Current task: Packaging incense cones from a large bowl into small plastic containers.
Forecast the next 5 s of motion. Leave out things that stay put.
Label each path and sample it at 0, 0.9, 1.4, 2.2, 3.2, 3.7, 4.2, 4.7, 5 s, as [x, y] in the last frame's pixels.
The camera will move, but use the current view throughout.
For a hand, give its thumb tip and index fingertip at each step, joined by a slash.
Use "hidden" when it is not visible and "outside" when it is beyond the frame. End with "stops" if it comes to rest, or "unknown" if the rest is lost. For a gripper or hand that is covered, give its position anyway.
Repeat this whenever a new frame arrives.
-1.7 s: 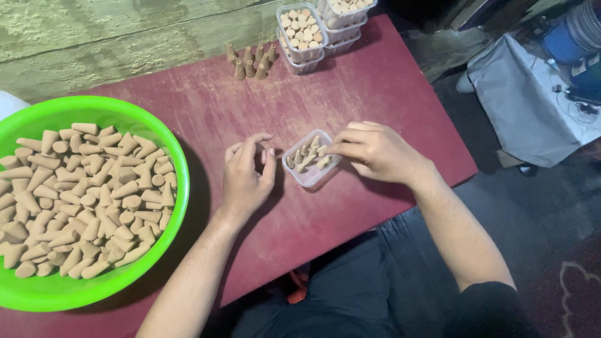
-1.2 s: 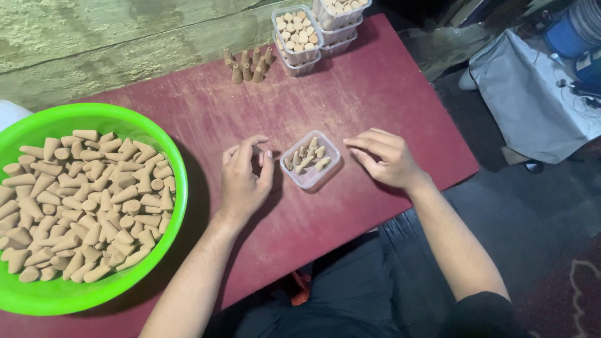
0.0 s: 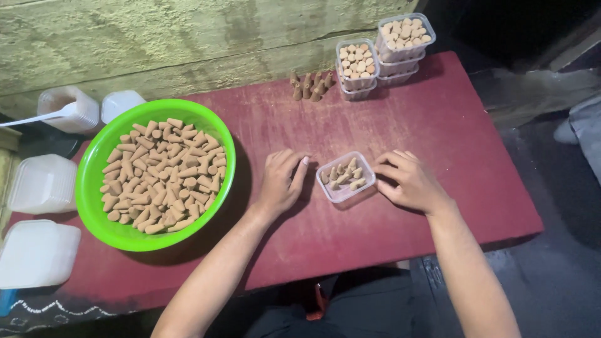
left hand: [306, 161]/[312, 158] [307, 173]/[306, 169] [216, 165]/[207, 151] [217, 169]/[205, 158] [201, 163]/[195, 151] [200, 164]/[195, 153] [190, 163]/[185, 152] [209, 168]/[209, 161] [203, 165]/[203, 168]
right hand: [376, 180]/[370, 172] [372, 183]/[367, 180] [375, 175]/[378, 176] [378, 175]/[385, 177] [391, 164]/[387, 158] stops

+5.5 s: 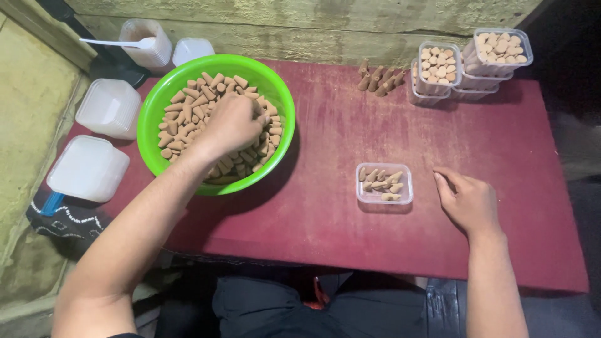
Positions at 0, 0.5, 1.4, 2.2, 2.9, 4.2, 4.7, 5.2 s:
tan incense cone: hidden hidden hidden hidden hidden [304, 199] [352, 234] [348, 268]
left hand: [264, 117]/[261, 125] [265, 146]/[260, 138] [250, 158]/[256, 150] [249, 153]/[256, 137] [253, 153]/[261, 140] [302, 198]/[308, 188] [350, 239]/[352, 227] [349, 268]/[353, 258]
right hand: [440, 177]/[436, 171] [439, 177]/[436, 170] [442, 175]/[438, 168] [446, 174]/[442, 167] [446, 173]/[442, 165] [446, 173]/[444, 167] [369, 254]/[370, 233] [358, 270]/[347, 269]

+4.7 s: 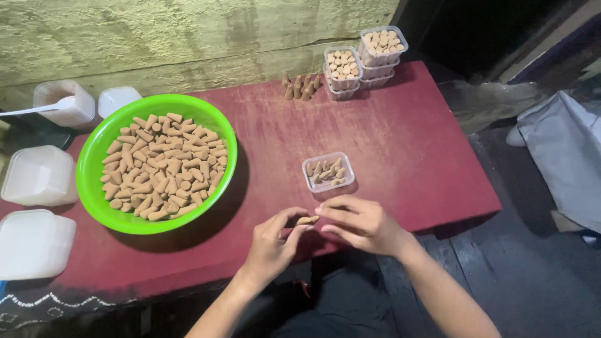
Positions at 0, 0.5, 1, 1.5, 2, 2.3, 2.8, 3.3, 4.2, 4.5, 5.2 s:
tan incense cone: [307, 220] [311, 244] [307, 234] [334, 217] [333, 216] [349, 176] [328, 179] [337, 180] stops
tan incense cone: hidden hidden hidden [291, 206] [291, 205] [291, 208] [291, 210] [318, 179] stops
left hand: [308, 225]/[306, 214] [313, 250]/[313, 238] [303, 245]/[308, 233] [294, 208]/[293, 204] [291, 204]/[293, 199] [289, 204]/[292, 198] [286, 206]/[287, 202] [320, 180]/[323, 175] [315, 185]/[315, 190] [240, 156]/[251, 147] [187, 164]/[185, 168]
right hand: [325, 231]/[319, 212] [319, 247]/[309, 248] [315, 247]/[309, 236] [341, 219]/[341, 216] [339, 215]/[341, 215] [358, 177]/[357, 174] [336, 181]/[328, 182] [352, 170]/[340, 168] [382, 180]/[376, 180] [380, 178]/[375, 178] [375, 177]/[372, 177]

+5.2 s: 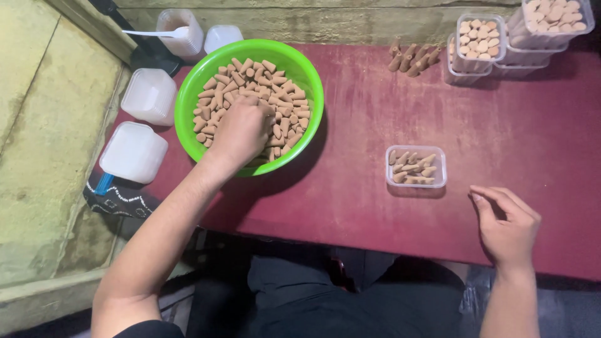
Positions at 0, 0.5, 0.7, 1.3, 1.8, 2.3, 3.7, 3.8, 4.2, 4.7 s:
tan incense cone: hidden hidden hidden hidden [270, 105] [263, 108] [384, 188] [391, 195] [474, 190] [469, 195]
tan incense cone: hidden hidden hidden hidden hidden hidden [379, 175] [377, 172] [367, 161] [363, 161]
left hand: [271, 119]/[268, 122] [291, 128]/[277, 128] [287, 133]/[281, 121] [283, 129]/[279, 116] [275, 113]/[271, 98] [268, 115]/[263, 97] [385, 184]/[384, 170] [384, 183]/[383, 168] [372, 171]/[371, 161] [366, 171]/[364, 160]
right hand: [475, 190]/[472, 189] [477, 189]/[473, 188] [483, 189]/[475, 186] [485, 188]/[478, 184] [485, 185]/[480, 181] [488, 188]/[482, 183] [387, 194]/[383, 192] [395, 198]/[394, 195] [478, 189]/[484, 189] [470, 188]/[475, 174]

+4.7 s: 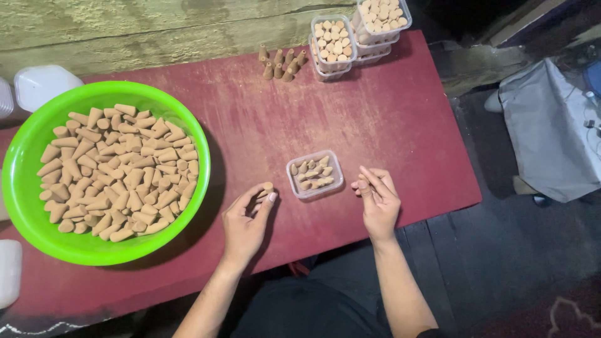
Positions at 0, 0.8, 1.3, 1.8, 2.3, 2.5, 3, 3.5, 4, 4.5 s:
tan incense cone: [362, 185] [301, 166] [297, 161] stops
tan incense cone: [267, 187] [270, 186] [272, 186] [273, 187] [298, 215] [314, 169] [311, 159] stops
tan incense cone: [261, 195] [262, 194] [262, 194] [264, 196] [275, 199] [280, 201] [268, 200] [269, 198] [307, 215] [326, 157]
left hand: [272, 196]/[267, 185] [269, 197]/[265, 185] [268, 199]/[265, 186] [271, 201]/[268, 188] [307, 220]/[305, 214] [281, 207]/[281, 201] [269, 202]/[268, 193] [272, 203]/[271, 194] [307, 222]/[301, 217] [262, 205]/[264, 198]
right hand: [361, 181]/[362, 167] [304, 172]/[300, 169] [301, 168]/[298, 165] [302, 175]/[293, 173] [304, 217]/[302, 212] [323, 175]/[321, 170] [308, 163]/[303, 160] [325, 167]/[310, 164] [315, 221]/[313, 209] [332, 159]/[329, 159]

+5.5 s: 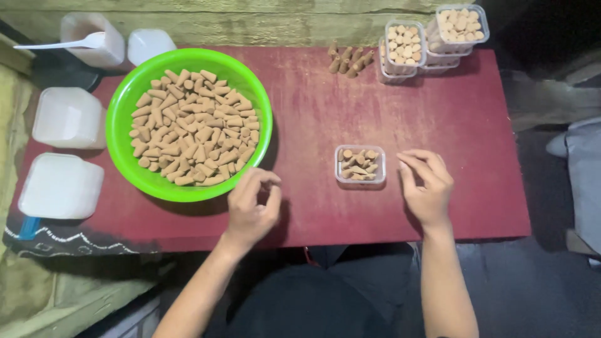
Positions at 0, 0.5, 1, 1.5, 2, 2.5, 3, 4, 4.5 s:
tan incense cone: hidden hidden hidden hidden [352, 189] [383, 187] [383, 167] [376, 159] [373, 162]
left hand: [274, 183]/[281, 184] [227, 148]/[230, 129] [222, 147]/[218, 138] [216, 142]/[222, 131] [355, 193]/[359, 185] [379, 179]/[378, 172] [362, 157]/[359, 152] stops
right hand: [402, 160]/[397, 157] [404, 190]/[401, 186] [404, 188]/[401, 185] [407, 191]/[403, 187] [382, 202]/[384, 194] [389, 189]/[391, 185] [389, 168]/[392, 165] [382, 159]/[383, 152] [406, 186]/[405, 182]

